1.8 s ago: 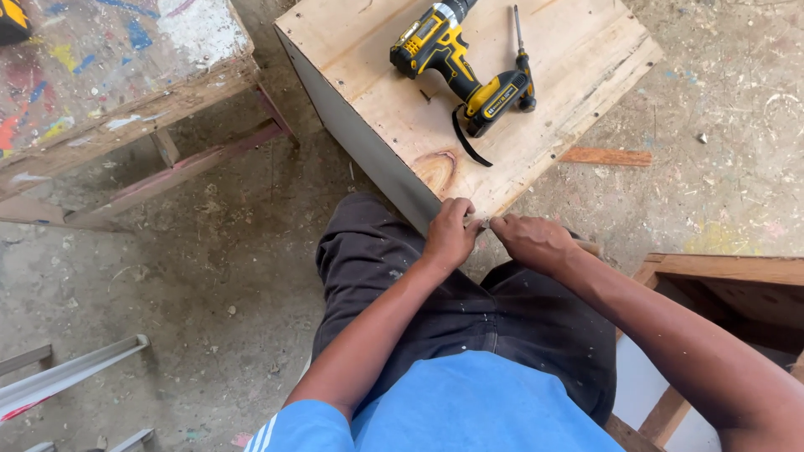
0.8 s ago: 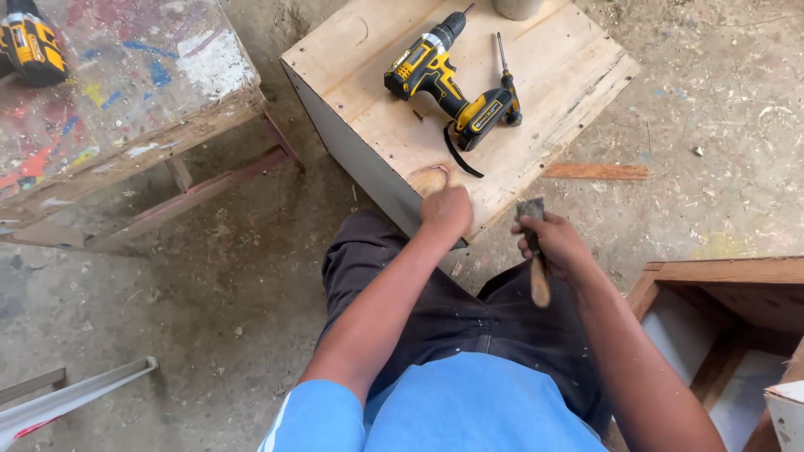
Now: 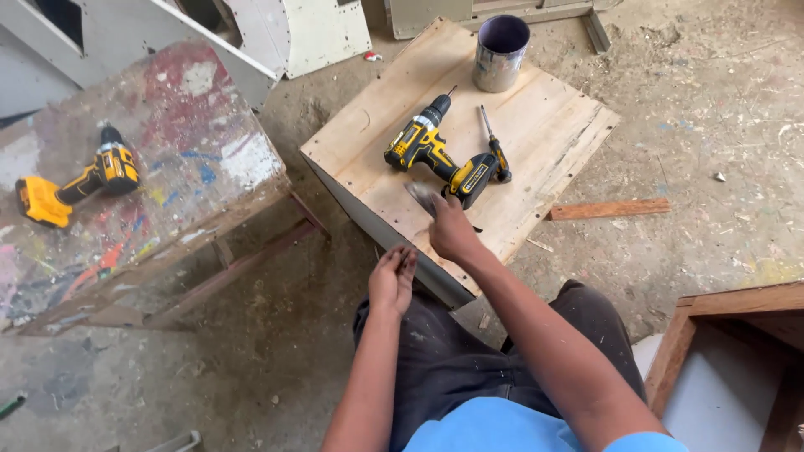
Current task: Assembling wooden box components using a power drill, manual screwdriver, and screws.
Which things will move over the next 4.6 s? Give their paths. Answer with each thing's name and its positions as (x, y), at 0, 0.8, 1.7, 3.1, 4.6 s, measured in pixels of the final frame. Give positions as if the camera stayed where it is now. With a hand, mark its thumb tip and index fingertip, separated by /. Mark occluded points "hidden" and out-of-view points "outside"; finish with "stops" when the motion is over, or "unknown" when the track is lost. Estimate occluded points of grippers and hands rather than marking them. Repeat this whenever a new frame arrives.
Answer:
yellow and black cordless drill with strap: (433, 152) (433, 152) (592, 164) (596, 365) (536, 261)
left hand: (399, 252)/(403, 246) (429, 265)/(438, 264) (424, 243)/(424, 241) (491, 272)/(481, 273) (477, 288)/(489, 280)
right hand: (433, 222)/(432, 192) (504, 148)/(512, 141) (542, 173)/(553, 164) (586, 381)/(587, 336) (545, 289)/(555, 283)

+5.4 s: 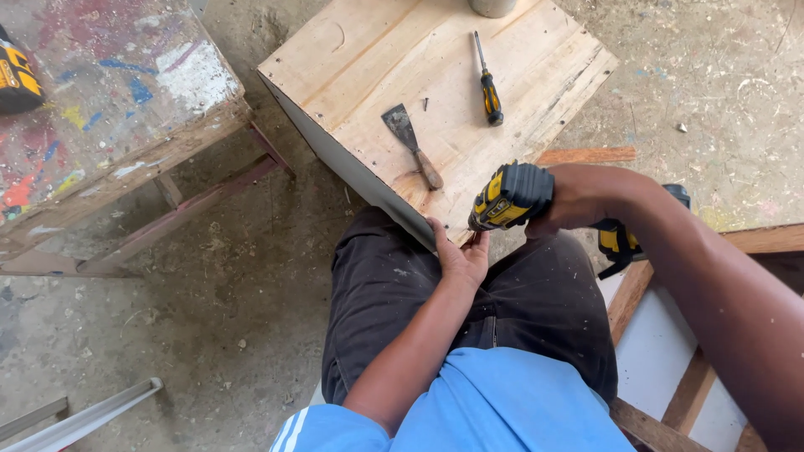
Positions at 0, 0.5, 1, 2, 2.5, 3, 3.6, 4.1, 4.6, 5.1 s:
yellow and black cordless drill with strap: (538, 201) (527, 203) (521, 202) (516, 213) (515, 214) (510, 219) (511, 223) (513, 218) (510, 213) (525, 204)
right hand: (527, 237)/(539, 223) (522, 233)/(528, 231) (517, 233)/(520, 229) (515, 237)/(524, 234) (516, 238)/(527, 238) (517, 245)/(519, 238) (513, 250)/(512, 234) (495, 249)/(486, 182) (510, 242)/(496, 213) (520, 237)/(525, 234)

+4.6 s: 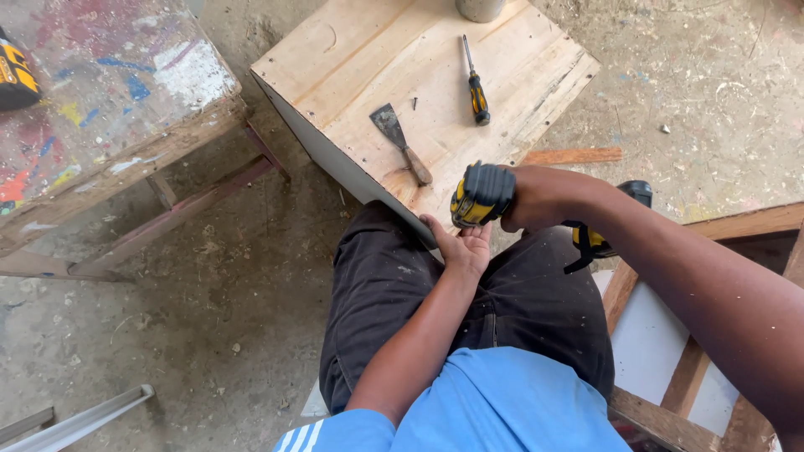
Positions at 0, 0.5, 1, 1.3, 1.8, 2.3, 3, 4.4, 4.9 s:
wooden-handled putty knife: (402, 144) (402, 144) (402, 144) (402, 144) (402, 144) (402, 144) (402, 144) (412, 129) (390, 137)
yellow and black cordless drill with strap: (504, 197) (518, 188) (523, 200) (522, 192) (523, 185) (527, 197) (532, 185) (423, 62) (423, 62)
black and yellow screwdriver: (475, 82) (475, 82) (475, 82) (475, 82) (475, 82) (475, 82) (475, 82) hidden (504, 65)
left hand: (421, 214)/(464, 212) (422, 213)/(466, 216) (420, 213)/(463, 213) (419, 209)/(466, 214) (422, 210)/(467, 217) (422, 212)/(465, 213) (425, 210)/(470, 211) (447, 145)/(421, 133) (394, 152)/(386, 143)
right hand: (505, 224)/(491, 198) (515, 219)/(519, 217) (513, 227)/(525, 227) (523, 223)/(527, 224) (521, 220)/(525, 214) (528, 230)/(527, 227) (527, 219)/(533, 216) (458, 42)/(467, 24) (505, 94)/(521, 75)

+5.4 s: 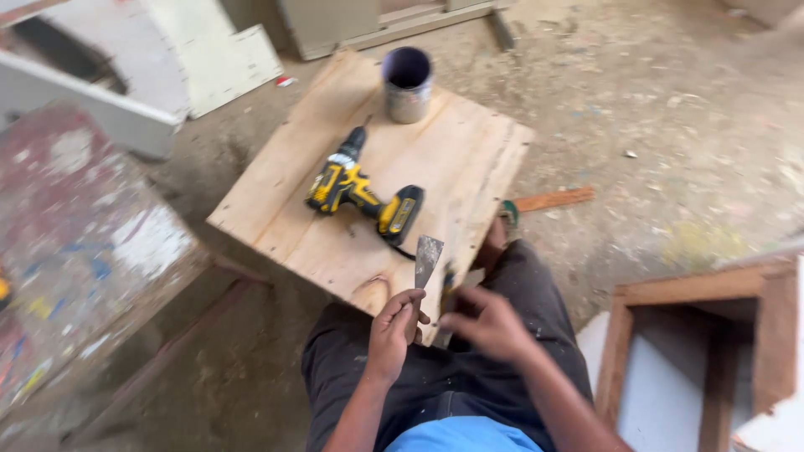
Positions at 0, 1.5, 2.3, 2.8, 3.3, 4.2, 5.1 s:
wooden-handled putty knife: (421, 284) (410, 318) (9, 325) (326, 242) (459, 305) (466, 351) (402, 350)
black and yellow screwdriver: (447, 289) (385, 342) (18, 358) (310, 299) (439, 349) (397, 332) (503, 324)
left hand: (410, 307)/(423, 294) (401, 338)/(409, 347) outside (303, 271)/(313, 289) (449, 340)/(462, 353) (406, 355)/(408, 358) (401, 346)/(406, 358)
right hand: (440, 320)/(438, 295) (774, 221)/outside (552, 252)/(576, 231) (498, 284)/(499, 263) (449, 313)/(451, 312) (452, 329)/(463, 328) (493, 328)/(492, 330)

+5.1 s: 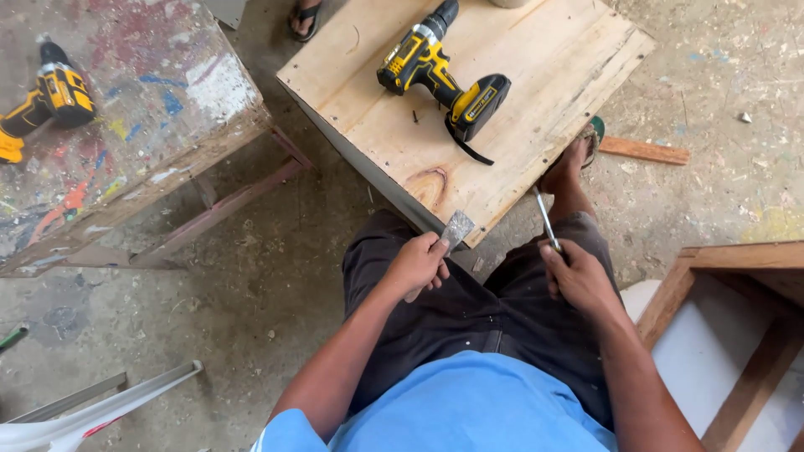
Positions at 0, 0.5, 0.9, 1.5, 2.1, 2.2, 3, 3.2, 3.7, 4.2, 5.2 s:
wooden-handled putty knife: (441, 252) (476, 282) (462, 270) (457, 236) (452, 224) (449, 221) stops
black and yellow screwdriver: (555, 245) (531, 224) (523, 218) (520, 211) (518, 221) (541, 225) (521, 237) (521, 234) (519, 231) (505, 218) (493, 221)
left hand: (445, 244)/(447, 257) (474, 255)/(477, 269) (466, 237)/(478, 261) (466, 230)/(452, 223) (466, 224)/(455, 219) (467, 223)/(459, 216) (473, 220)/(466, 213) (473, 221)/(465, 215) (473, 222)/(464, 214) (470, 222)/(460, 215) (468, 221)/(456, 216)
right hand: (545, 245)/(541, 249) (508, 224)/(517, 227) (497, 213)/(510, 216) (492, 211)/(509, 214) (503, 231)/(512, 224) (536, 255)/(541, 213) (532, 246)/(530, 233) (532, 242)/(532, 231) (515, 227)/(534, 226) (488, 205)/(512, 203) (483, 221)/(502, 204)

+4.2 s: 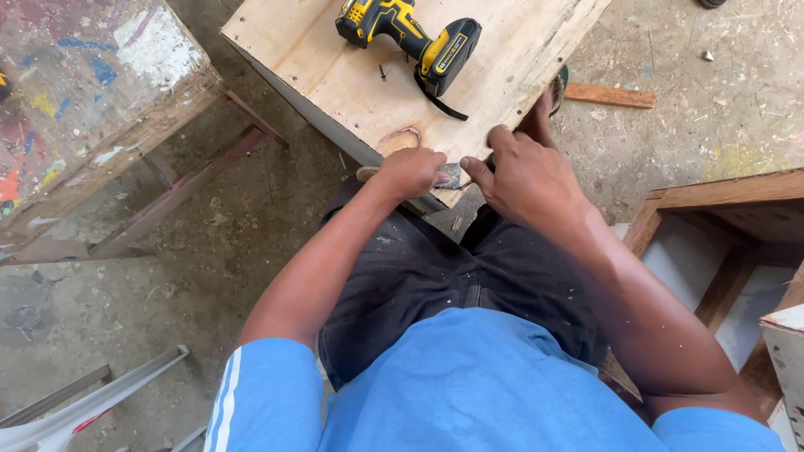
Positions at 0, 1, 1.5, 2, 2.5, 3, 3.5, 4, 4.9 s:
right hand: (468, 157)/(492, 154) (464, 174)/(482, 156) (479, 174)/(475, 166) (484, 171)/(484, 158) (488, 148)/(510, 147) (486, 135)/(506, 144) (466, 146)/(506, 151) (472, 152)/(507, 147) (464, 175)/(500, 140)

